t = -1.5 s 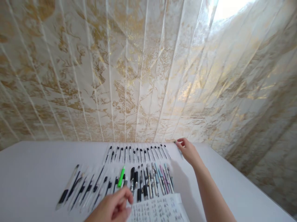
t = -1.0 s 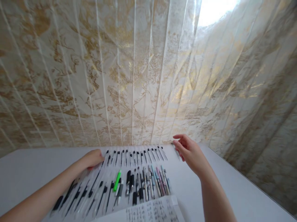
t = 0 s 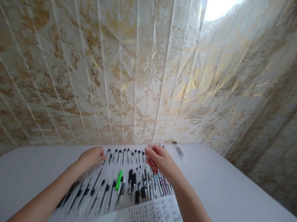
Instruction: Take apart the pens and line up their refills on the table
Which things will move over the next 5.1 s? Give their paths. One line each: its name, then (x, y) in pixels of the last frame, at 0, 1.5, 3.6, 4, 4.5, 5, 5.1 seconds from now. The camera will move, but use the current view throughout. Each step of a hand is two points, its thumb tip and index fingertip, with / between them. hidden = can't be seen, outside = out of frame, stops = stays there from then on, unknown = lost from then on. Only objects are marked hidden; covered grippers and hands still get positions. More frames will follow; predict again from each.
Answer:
clear pen barrel: (143, 166) (119, 172) (131, 161) (132, 159) (134, 156) (132, 154) (131, 153)
black ink refill: (104, 160) (120, 148) hidden hidden hidden hidden hidden
small black pen end cap: hidden hidden (97, 146) (122, 145) (128, 149) stops
left hand: (106, 157)/(102, 158) (123, 148)/(121, 152) (101, 149)/(102, 151) (120, 142)/(122, 149) (128, 146)/(129, 152) (128, 149)/(132, 149) (128, 148)/(132, 148)
right hand: (144, 148)/(149, 156) (117, 178)/(127, 185) (129, 162)/(130, 169) (133, 162)/(132, 162) (135, 159)/(134, 160) (133, 157)/(133, 163) (134, 155)/(132, 163)

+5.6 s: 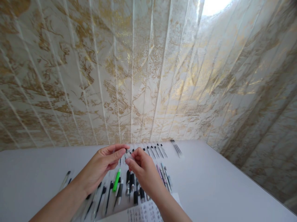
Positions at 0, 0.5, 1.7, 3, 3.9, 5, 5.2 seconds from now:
clear pen barrel: (130, 156) (130, 155) (130, 156) (128, 159) (125, 184) outside outside
small black pen end cap: (127, 149) (126, 148) (129, 152) (126, 153) (118, 150) outside outside
left hand: (126, 149)/(128, 149) (125, 147)/(124, 152) (128, 150)/(126, 158) (127, 150)/(127, 155) (120, 146)/(117, 153) (117, 213)/outside (118, 215)/outside
right hand: (127, 160)/(132, 163) (130, 156)/(130, 166) (129, 158)/(129, 164) (128, 157)/(127, 168) (123, 168)/(118, 187) unknown

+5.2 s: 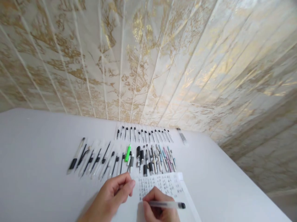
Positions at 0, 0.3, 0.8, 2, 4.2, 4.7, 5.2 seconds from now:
clear pen barrel: (163, 204) (164, 205) (163, 202) (164, 203) (187, 133) (184, 136) (185, 135)
small black pen end cap: (181, 205) (182, 208) (179, 203) (180, 204) (185, 123) (181, 129) (183, 128)
left hand: (136, 179)/(126, 197) (137, 180)/(127, 197) (137, 185)/(121, 204) (139, 198)/(123, 211) unknown
right hand: (143, 204)/(145, 208) (143, 204)/(147, 208) (143, 201)/(148, 209) (144, 203)/(149, 211) (187, 139)/(187, 141) (185, 138)/(186, 137) (186, 134)/(185, 131)

